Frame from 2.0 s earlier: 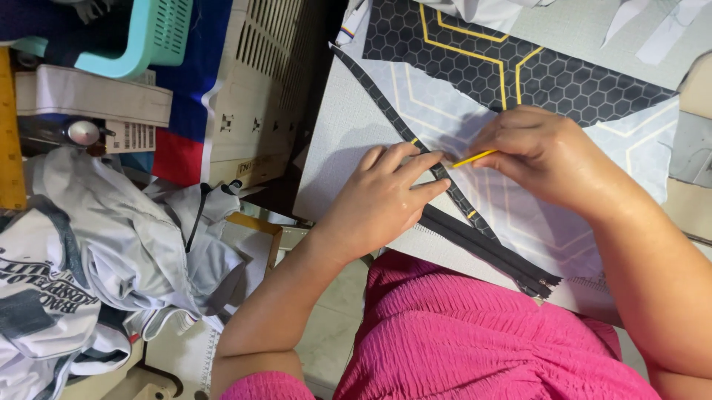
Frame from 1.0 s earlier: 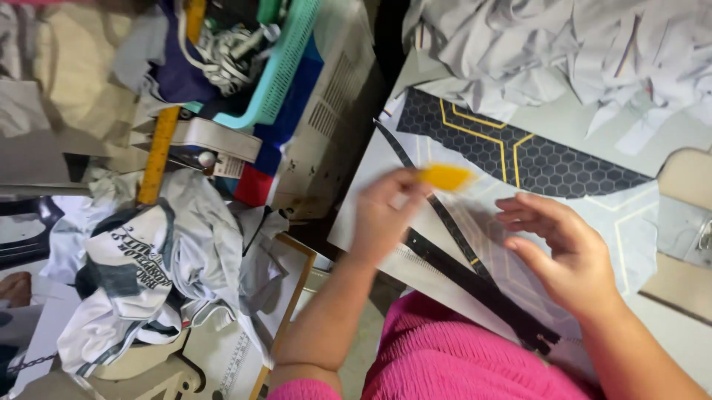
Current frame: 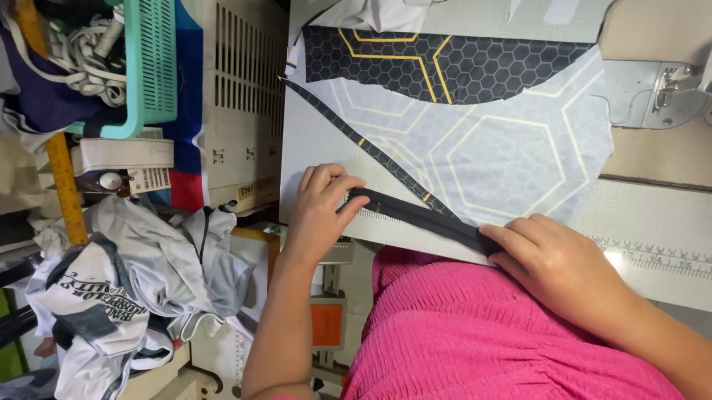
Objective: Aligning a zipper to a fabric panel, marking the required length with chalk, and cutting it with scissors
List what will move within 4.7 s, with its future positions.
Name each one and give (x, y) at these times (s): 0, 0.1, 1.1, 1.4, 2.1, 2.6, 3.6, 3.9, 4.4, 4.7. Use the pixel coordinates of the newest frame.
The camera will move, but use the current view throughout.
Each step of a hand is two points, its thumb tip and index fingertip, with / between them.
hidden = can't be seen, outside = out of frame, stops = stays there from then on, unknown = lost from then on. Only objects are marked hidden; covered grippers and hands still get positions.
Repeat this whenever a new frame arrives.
black zipper: (428, 220) (429, 218) (448, 207) (442, 204) (446, 205) (432, 194) (439, 204) (437, 203) (472, 231) (447, 210)
left hand: (366, 199)/(361, 186) (366, 197)/(360, 193) (383, 147)/(394, 147) (380, 152)/(392, 160) (378, 152)/(395, 158) (462, 239)/(472, 231) (496, 253)/(502, 256) (494, 253)/(500, 255) (467, 228)/(473, 216) (403, 158)/(406, 144)
right hand: (492, 258)/(487, 228) (493, 257)/(488, 228) (519, 258)/(504, 246) (513, 262)/(493, 250) (521, 264)/(501, 248) (515, 266)/(502, 250) (551, 255)/(547, 240) (523, 273)/(521, 254) (517, 266)/(517, 258) (520, 266)/(517, 258)

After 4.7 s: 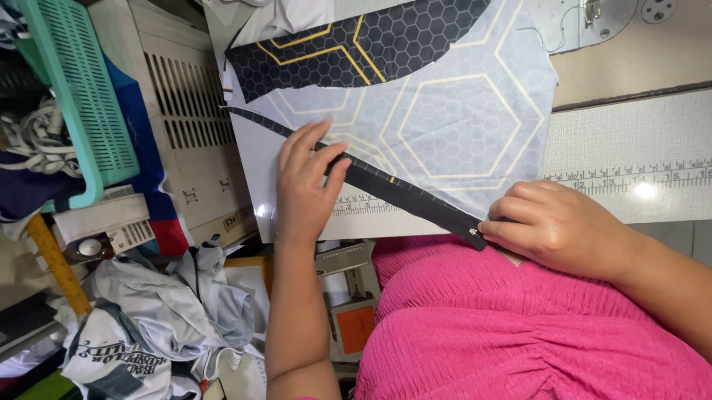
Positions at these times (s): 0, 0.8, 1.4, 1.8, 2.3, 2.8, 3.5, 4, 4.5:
black zipper: (400, 197) (405, 201) (401, 194) (402, 194) (402, 193) (389, 183) (392, 181) (391, 180) (408, 202)
left hand: (347, 158)/(346, 144) (331, 174)/(322, 175) (330, 162)/(319, 152) (330, 161)/(321, 150) (328, 162)/(321, 146) (430, 220)/(431, 205) (435, 215)/(441, 206) (438, 215)/(446, 205) (374, 116)/(381, 72)
right hand: (490, 233)/(486, 225) (496, 233)/(485, 226) (495, 235)/(490, 227) (495, 236)/(491, 227) (497, 235)/(491, 227) (491, 238)/(490, 224) (491, 241)/(492, 217) (480, 238)/(478, 209) (489, 226)/(486, 211)

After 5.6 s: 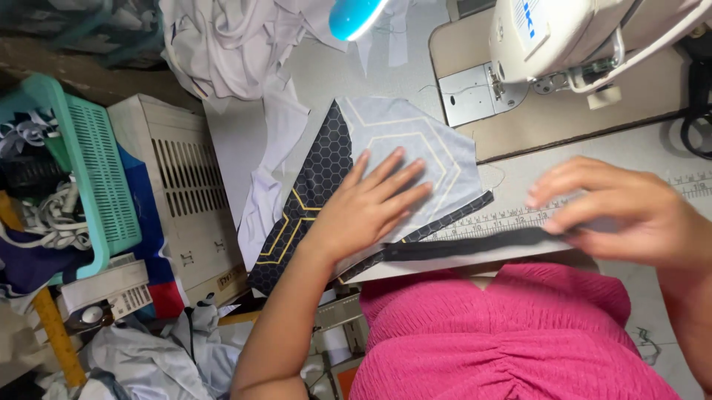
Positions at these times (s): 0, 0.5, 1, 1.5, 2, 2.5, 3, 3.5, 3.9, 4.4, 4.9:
black zipper: (473, 246) (571, 228) (455, 216) (573, 217) (611, 218) (658, 247) (618, 223) (571, 208) (499, 271) (498, 257) (460, 212)
hexagon-patterned fabric panel: (367, 183) (363, 192) (369, 189) (387, 201) (411, 210) (446, 207) (448, 195) stops
left hand: (409, 215)/(429, 185) (436, 187)/(439, 145) (417, 146)/(401, 103) (436, 152)/(424, 106) (434, 113)/(434, 70) (491, 173)/(491, 124) (573, 249)/(570, 223) (570, 259)/(568, 216) (522, 205)/(491, 225) (498, 199)/(493, 226) (376, 150)/(376, 177)
right hand: (562, 237)/(547, 233) (551, 245)/(540, 206) (448, 218)/(440, 196) (461, 242)/(451, 227) (493, 245)/(486, 232) (554, 269)/(515, 258) (670, 181)/(576, 194) (610, 170)/(589, 168) (528, 221)/(529, 216) (522, 229)/(506, 216) (544, 261)/(553, 251)

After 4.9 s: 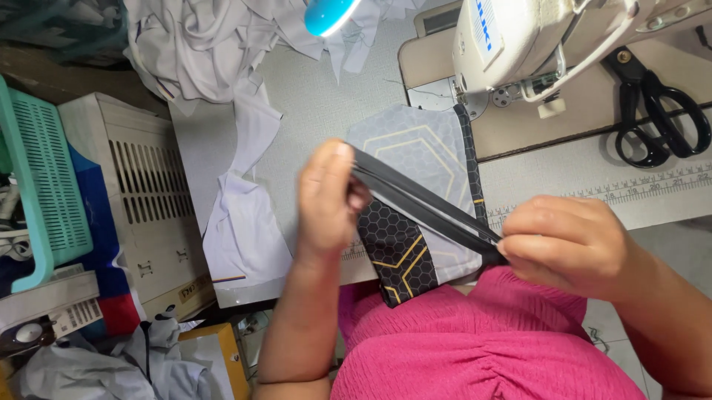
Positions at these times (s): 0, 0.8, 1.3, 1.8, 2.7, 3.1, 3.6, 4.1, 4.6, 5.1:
black zipper: (428, 209) (447, 219) (467, 219) (483, 205) (483, 203) (485, 203) (483, 196) (481, 198) (481, 198) (495, 189)
hexagon-patterned fabric panel: (421, 200) (421, 200) (421, 200) (424, 192) (421, 189) (421, 190) (418, 189) (414, 187) (412, 188) (414, 180)
left hand: (349, 149)/(348, 176) (397, 136)/(409, 157) (466, 158)/(467, 143) (473, 140)/(473, 123) (465, 168)/(469, 130) (463, 169)/(468, 128) (467, 164)/(470, 127) (466, 169)/(465, 131) (465, 168)/(465, 135) (467, 156)/(453, 153)
right hand: (505, 254)/(513, 244) (499, 258)/(489, 253) (464, 201)/(458, 184) (485, 209)/(478, 189) (482, 133)/(490, 111) (484, 125)/(495, 119) (480, 118)/(481, 111) (476, 123)/(478, 112) (478, 119)/(480, 110) (507, 101)/(527, 97)

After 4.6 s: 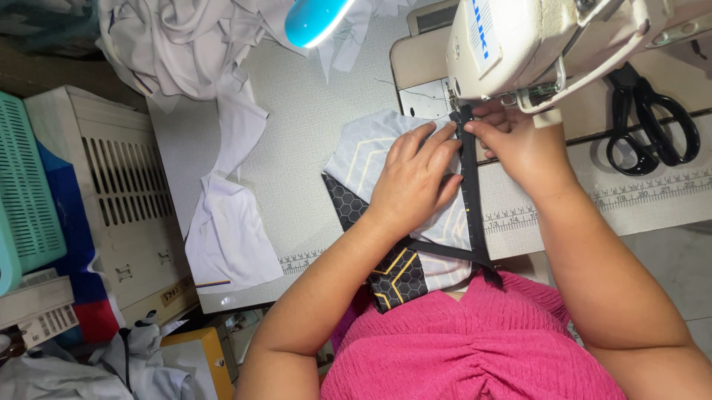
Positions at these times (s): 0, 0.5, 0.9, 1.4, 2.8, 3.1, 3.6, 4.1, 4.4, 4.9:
black zipper: (473, 206) (488, 197) (474, 197) stops
hexagon-patterned fabric panel: (405, 207) (407, 203) (404, 205) (397, 213) (385, 213) (386, 214) (384, 214) (385, 213) (385, 214) (382, 207)
black scissors: (636, 109) (636, 109) (639, 111) (652, 209) (483, 221) (493, 212) (489, 206) (492, 206) (490, 205) (508, 210)
left hand: (458, 175)/(458, 142) (461, 165)/(446, 161) (466, 153)/(452, 146) (404, 163)/(402, 150) (373, 152)/(370, 152) (373, 154)/(369, 151) (373, 155)/(369, 154) (373, 152)/(369, 151) (375, 154)/(371, 153) (307, 127)/(295, 107)
right hand: (472, 124)/(473, 115) (501, 108)/(521, 104) (631, 151)/(655, 115) (688, 258)/(674, 262) (523, 288)/(529, 237) (527, 274)/(538, 231) (524, 267)/(534, 224) (528, 271)/(537, 228) (527, 270)/(535, 227) (543, 283)/(541, 241)

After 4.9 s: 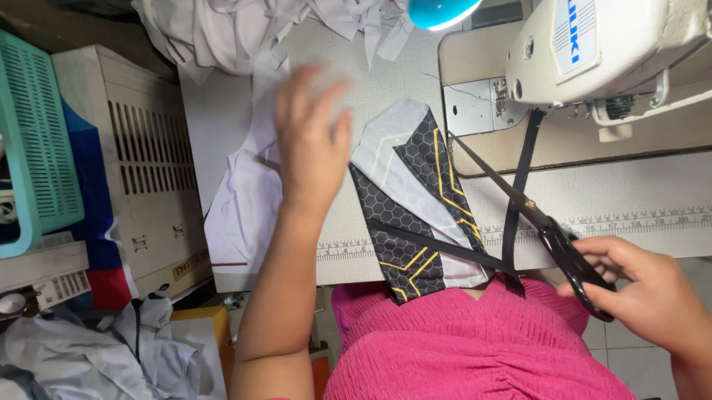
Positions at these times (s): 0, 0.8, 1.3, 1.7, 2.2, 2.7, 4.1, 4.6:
hexagon-patterned fabric panel: (417, 202) (423, 206) (423, 207) (425, 213) (423, 228) (421, 231) (438, 197) (441, 200)
black scissors: (540, 218) (526, 236) (535, 229) (572, 219) (557, 198) (538, 203) (701, 139) (696, 110)
left hand: (347, 110)/(340, 87) (411, 155)/(402, 160) (413, 158)/(405, 158) (438, 157)/(433, 140) (433, 187)/(410, 137) (433, 204)/(412, 139) (473, 141)/(458, 98) (450, 145)/(457, 110)
right hand: (568, 296)/(570, 253) (561, 310)/(554, 277) (573, 306)/(566, 268) (598, 312)/(599, 237) (595, 280)/(603, 201) (588, 271)/(587, 201) (664, 223)/(680, 183) (675, 139)/(694, 118)

